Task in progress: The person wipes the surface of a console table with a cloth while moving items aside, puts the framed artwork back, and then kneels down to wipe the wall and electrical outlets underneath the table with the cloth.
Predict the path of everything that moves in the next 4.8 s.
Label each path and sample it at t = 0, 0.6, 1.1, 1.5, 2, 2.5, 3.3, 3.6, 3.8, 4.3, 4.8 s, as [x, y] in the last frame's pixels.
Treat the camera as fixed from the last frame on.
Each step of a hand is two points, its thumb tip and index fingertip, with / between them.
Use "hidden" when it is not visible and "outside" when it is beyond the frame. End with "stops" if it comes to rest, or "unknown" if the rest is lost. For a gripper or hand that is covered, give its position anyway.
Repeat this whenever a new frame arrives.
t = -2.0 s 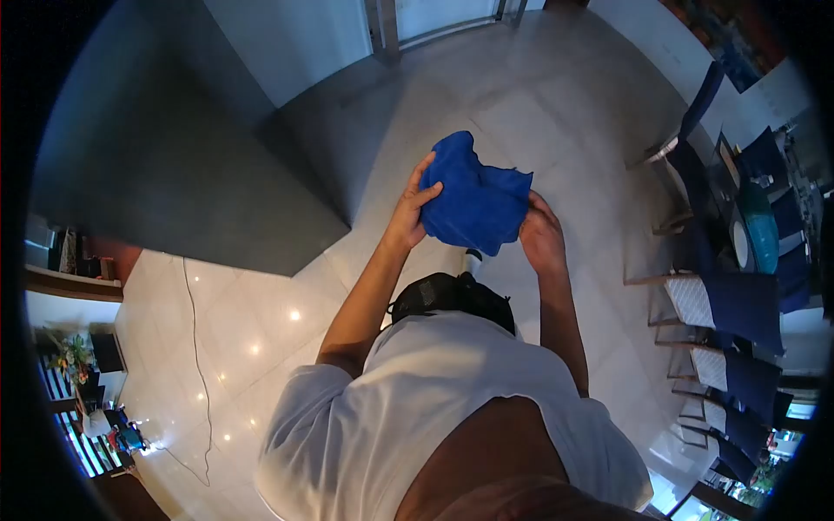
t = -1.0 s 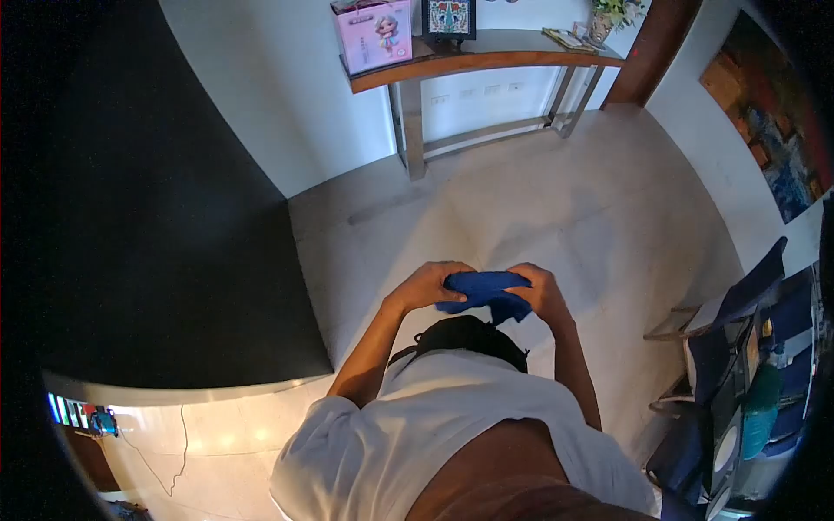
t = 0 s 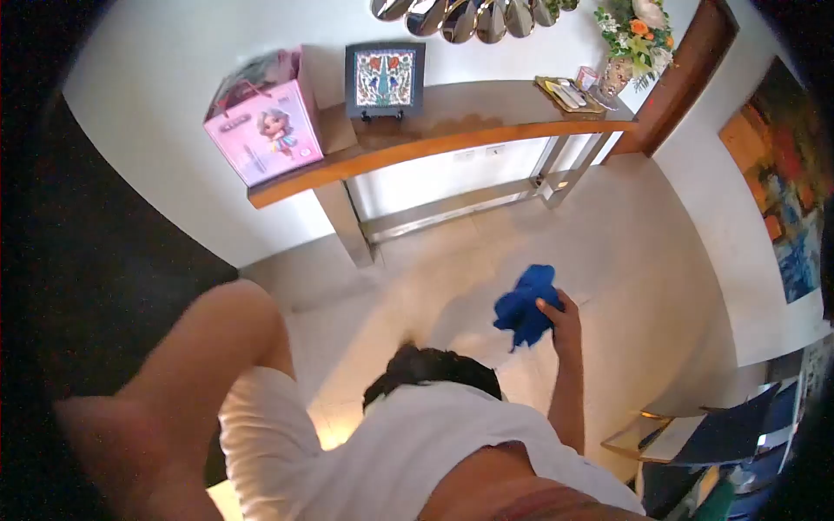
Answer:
blue cloth: [526, 307] [532, 160] [540, 74] [500, 87] [500, 96] [473, 86] [474, 84] [542, 97] [512, 101] [500, 90] [490, 84]
right hand: [542, 298]/[543, 289] [542, 142]/[545, 140] [547, 63]/[552, 58] [491, 92]/[487, 81] [486, 102]/[496, 83] [453, 94]/[451, 81] [462, 89]/[460, 78] [529, 91]/[532, 84] [506, 102]/[500, 93] [482, 92]/[483, 81] [470, 83]/[475, 74]

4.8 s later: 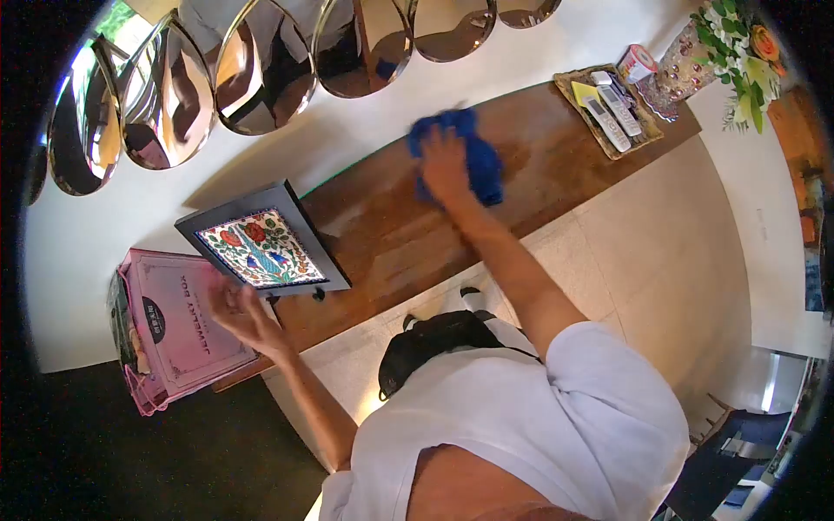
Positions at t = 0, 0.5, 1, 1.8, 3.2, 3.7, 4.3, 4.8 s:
blue cloth: [456, 158] [400, 185] [397, 183] hidden [390, 159] [390, 159] [372, 162] [333, 279]
framed floral tile artwork: [262, 246] [261, 251] [265, 248] [258, 263] [256, 403] [257, 377] [247, 413] [259, 445]
black easel stand: [298, 296] [298, 296] [298, 296] [298, 296] [439, 107] [502, 99] stops
left hand: [246, 288]/[213, 281] [216, 251]/[211, 244] [216, 264]/[220, 264] [205, 290]/[214, 280] [182, 370]/[190, 352] [191, 367]/[200, 351] [194, 390]/[200, 377] [199, 422]/[202, 407]
right hand: [419, 162]/[426, 137] [367, 203]/[363, 173] [365, 202]/[358, 174] unknown

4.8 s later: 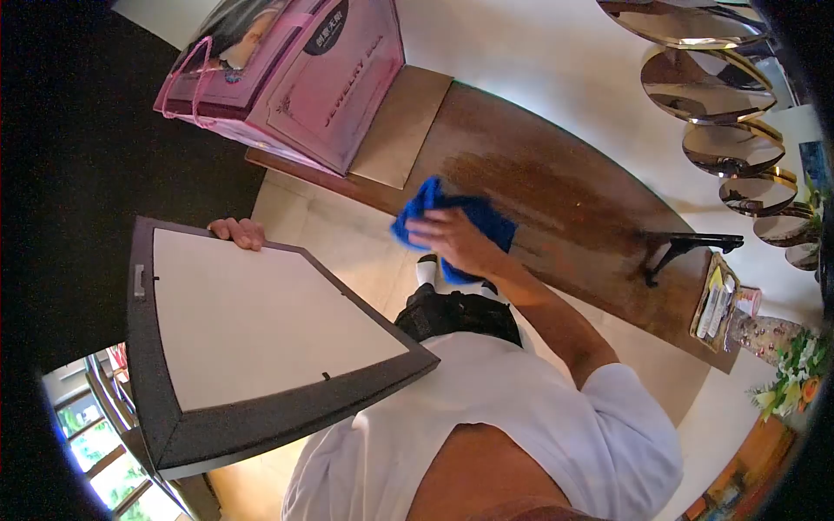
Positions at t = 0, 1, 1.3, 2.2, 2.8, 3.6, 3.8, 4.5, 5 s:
blue cloth: [456, 231] [430, 153] [397, 218] [535, 184] [542, 263] [614, 317] [564, 281] [535, 246] [677, 345]
framed floral tile artwork: [261, 332] [253, 381] [259, 382] [277, 336] [295, 278] [319, 378] [311, 393] [260, 400] [324, 407]
left hand: [204, 249]/[223, 238] [190, 321]/[200, 306] [194, 314]/[206, 304] [215, 233]/[245, 212] [281, 137]/[324, 132] [268, 306]/[294, 303] [258, 340]/[279, 337] [204, 356]/[215, 349] [254, 337]/[281, 332]
right hand: [434, 244]/[413, 237] [400, 135]/[384, 118] [378, 227]/[358, 217] [527, 188]/[534, 160] [544, 278]/[541, 253] [608, 341]/[604, 321] [552, 319]/[537, 302] [511, 282]/[496, 268] [689, 354]/[686, 332]

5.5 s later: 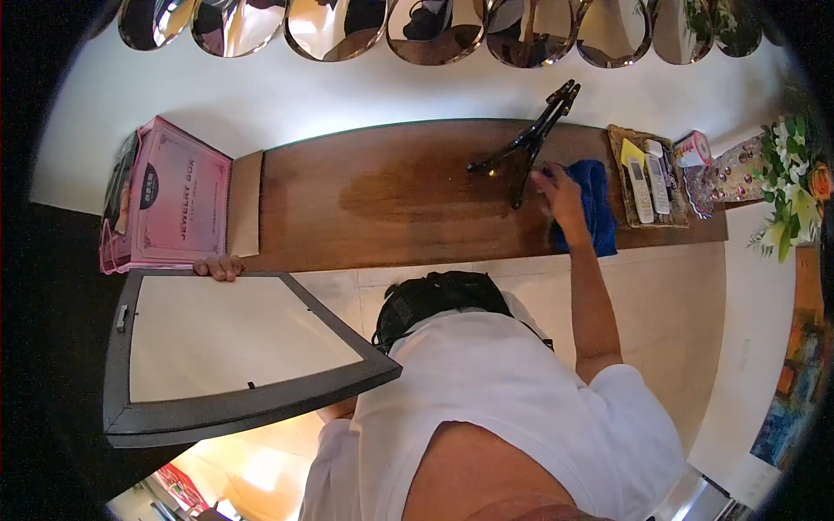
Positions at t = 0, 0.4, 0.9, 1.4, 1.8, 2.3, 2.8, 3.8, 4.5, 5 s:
framed floral tile artwork: [235, 345] [216, 355] [203, 360] [206, 336] [216, 314] [207, 309] [225, 211] [250, 165] [269, 152] [265, 153]
black easel stand: [530, 138] [523, 154] [366, 173] [316, 164] [299, 164] [285, 164] [286, 185] [290, 228] [284, 224] [284, 221]
left hand: [177, 309]/[186, 295] [165, 303]/[172, 289] [163, 329]/[165, 316] [179, 280]/[183, 272] [190, 264]/[194, 257] [188, 263]/[193, 251] [166, 226]/[180, 216] [195, 198]/[196, 198] [261, 224]/[256, 223] [268, 228]/[262, 230]
right hand: [536, 176]/[544, 166] [496, 192]/[498, 188] [360, 209]/[361, 204] [321, 200]/[329, 182] [309, 199]/[321, 180] [290, 219]/[283, 209] [249, 209]/[250, 202] [319, 187]/[317, 163] [320, 180]/[317, 156] [313, 167]/[313, 144]

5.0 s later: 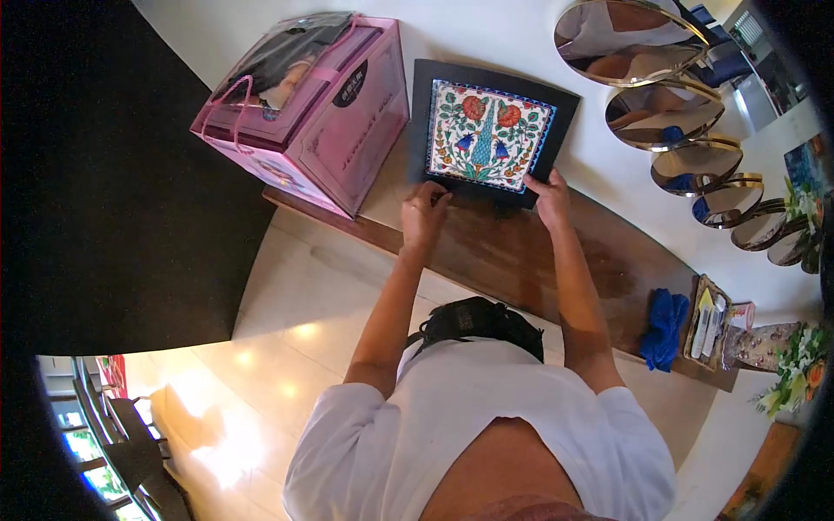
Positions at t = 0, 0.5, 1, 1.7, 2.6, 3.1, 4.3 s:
blue cloth: [663, 330] [663, 330] [663, 330] [663, 330] [650, 318] [405, 290] [513, 269]
left hand: [448, 196]/[441, 194] [445, 194]/[439, 191] [445, 189]/[438, 187] [437, 195]/[428, 186] [466, 284]/[460, 270] [322, 274]/[314, 257] [452, 289]/[455, 268]
right hand: [524, 178]/[530, 158] [519, 182]/[525, 166] [516, 185]/[519, 172] [556, 208]/[558, 196] [645, 318]/[651, 298] [377, 296]/[361, 282] [510, 279]/[517, 256]

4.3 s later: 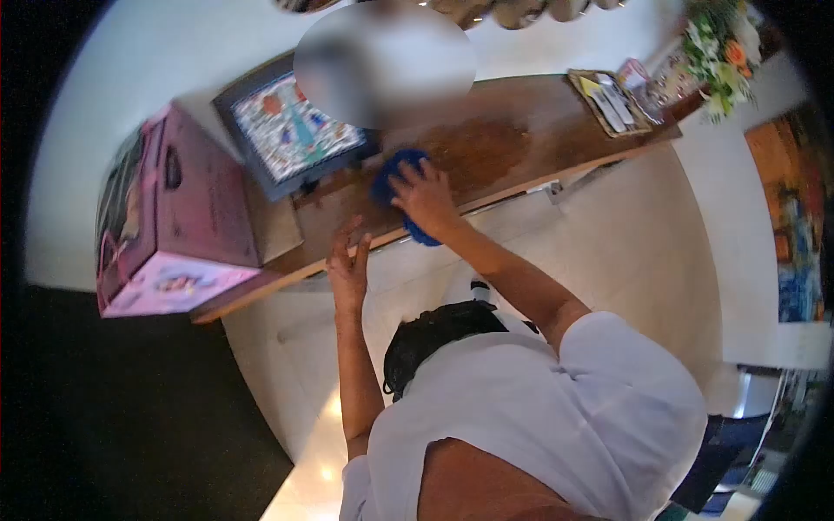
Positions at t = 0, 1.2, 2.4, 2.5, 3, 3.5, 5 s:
blue cloth: [408, 194] [563, 89] [626, 147] [633, 152] [684, 148] [672, 142] [684, 115]
woven tray holding remotes: [609, 103] [609, 103] [609, 103] [609, 103] [609, 103] [608, 106] [570, 119]
left hand: [366, 236]/[356, 221] [517, 147]/[495, 125] [579, 131]/[563, 122] [578, 131]/[563, 122] [595, 126]/[585, 119] [603, 125]/[595, 119] [557, 151]/[548, 142]
right hand: [403, 196]/[393, 176] [535, 97]/[529, 87] [597, 160]/[591, 154] [608, 165]/[600, 158] [666, 139]/[661, 131] [654, 130]/[648, 130] [652, 108]/[645, 93]

